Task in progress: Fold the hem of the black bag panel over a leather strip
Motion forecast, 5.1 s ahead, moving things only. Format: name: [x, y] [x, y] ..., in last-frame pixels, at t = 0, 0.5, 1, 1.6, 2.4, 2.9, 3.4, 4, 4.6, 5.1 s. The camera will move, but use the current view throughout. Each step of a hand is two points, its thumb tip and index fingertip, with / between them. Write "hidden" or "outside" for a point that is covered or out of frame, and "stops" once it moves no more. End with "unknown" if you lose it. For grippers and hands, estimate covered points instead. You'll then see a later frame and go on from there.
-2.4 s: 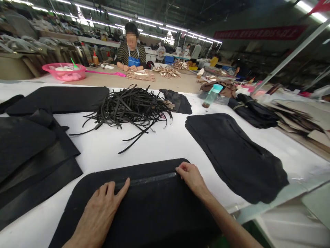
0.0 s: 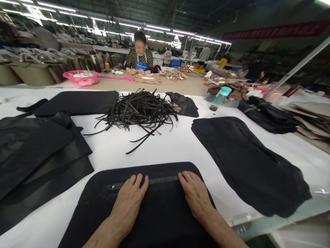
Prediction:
black bag panel with slit: [152, 207] [146, 210] [145, 214] [146, 216] [150, 231] [149, 236] [153, 225] [150, 220] [142, 228] [143, 228]
thin black leather strip: [154, 183] [146, 185] [144, 186] [144, 186] hidden hidden hidden [156, 191] [140, 194] [138, 197]
left hand: [132, 191]/[147, 177] [99, 199]/[114, 185] [90, 199]/[104, 191] [142, 217]/[152, 201] [147, 198]/[158, 186] unknown
right hand: [185, 182]/[177, 175] [189, 182]/[179, 175] [187, 175]/[181, 173] [151, 174]/[154, 173] [155, 168]/[158, 176] [160, 176]/[158, 184] [162, 161]/[161, 159] [172, 188]/[166, 190] [160, 195]/[154, 198] [148, 197]/[145, 201]

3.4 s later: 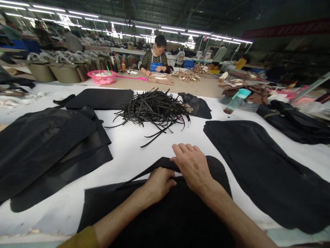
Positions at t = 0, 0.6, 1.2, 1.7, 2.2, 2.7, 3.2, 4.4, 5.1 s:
black bag panel with slit: [168, 210] [162, 209] [154, 214] [155, 214] [156, 213] [157, 213] [158, 213] [162, 213] [147, 219]
thin black leather strip: hidden [168, 183] [153, 184] [152, 187] hidden hidden hidden hidden hidden
right hand: [177, 155]/[176, 154] [183, 183]/[177, 184] [171, 188]/[166, 189] [161, 187]/[158, 191] [162, 192]/[158, 190] [164, 195]/[159, 191] [179, 198]/[172, 191] [208, 201]/[195, 189] [149, 198]/[142, 191]

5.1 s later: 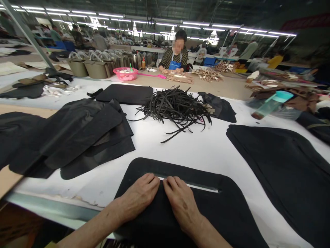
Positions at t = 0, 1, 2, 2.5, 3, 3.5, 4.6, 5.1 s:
black bag panel with slit: [168, 210] [185, 201] [177, 210] [175, 208] [172, 209] [174, 205] stops
left hand: [151, 191]/[157, 186] [138, 181]/[149, 178] [139, 184]/[153, 178] [134, 185]/[147, 176] [147, 175]/[155, 176] [154, 176]/[154, 178] [154, 169]/[154, 174] [153, 167]/[154, 171]
right hand: [169, 191]/[163, 183] [161, 187]/[150, 176] [213, 206]/[200, 193] [209, 199]/[200, 195] [168, 179]/[166, 182] [165, 177]/[164, 180] [186, 177]/[185, 182] [187, 176]/[185, 179]

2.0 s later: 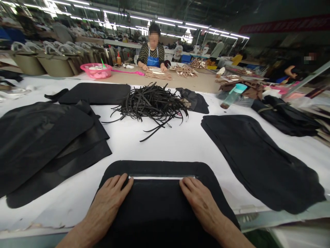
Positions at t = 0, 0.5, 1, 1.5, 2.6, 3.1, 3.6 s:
left hand: [115, 190]/[132, 180] [109, 193]/[126, 180] [124, 178]/[134, 177] [132, 177]/[133, 179] [131, 171]/[132, 176] [131, 169]/[132, 173] [138, 179]/[148, 171]
right hand: [190, 192]/[179, 183] [187, 187]/[178, 185] [147, 177]/[145, 181] [145, 176]/[144, 179] [165, 172]/[165, 176] [166, 170]/[165, 173] [167, 168]/[165, 171]

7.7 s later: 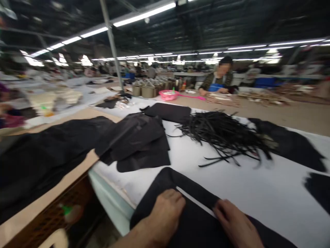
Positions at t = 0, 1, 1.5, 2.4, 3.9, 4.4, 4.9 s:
black bag panel with slit: [193, 220] [209, 243] [213, 245] [208, 240] [218, 246] outside outside
left hand: [182, 209]/[187, 212] [188, 203]/[201, 201] [184, 201]/[197, 200] [186, 205]/[198, 201] [207, 220]/[218, 215] [222, 226]/[248, 231] [219, 223]/[246, 232]
right hand: [216, 208]/[216, 214] [232, 222]/[220, 208] [260, 240]/[253, 235] [257, 237]/[259, 242] [259, 230]/[257, 237] [262, 235]/[259, 239] outside/[266, 234]

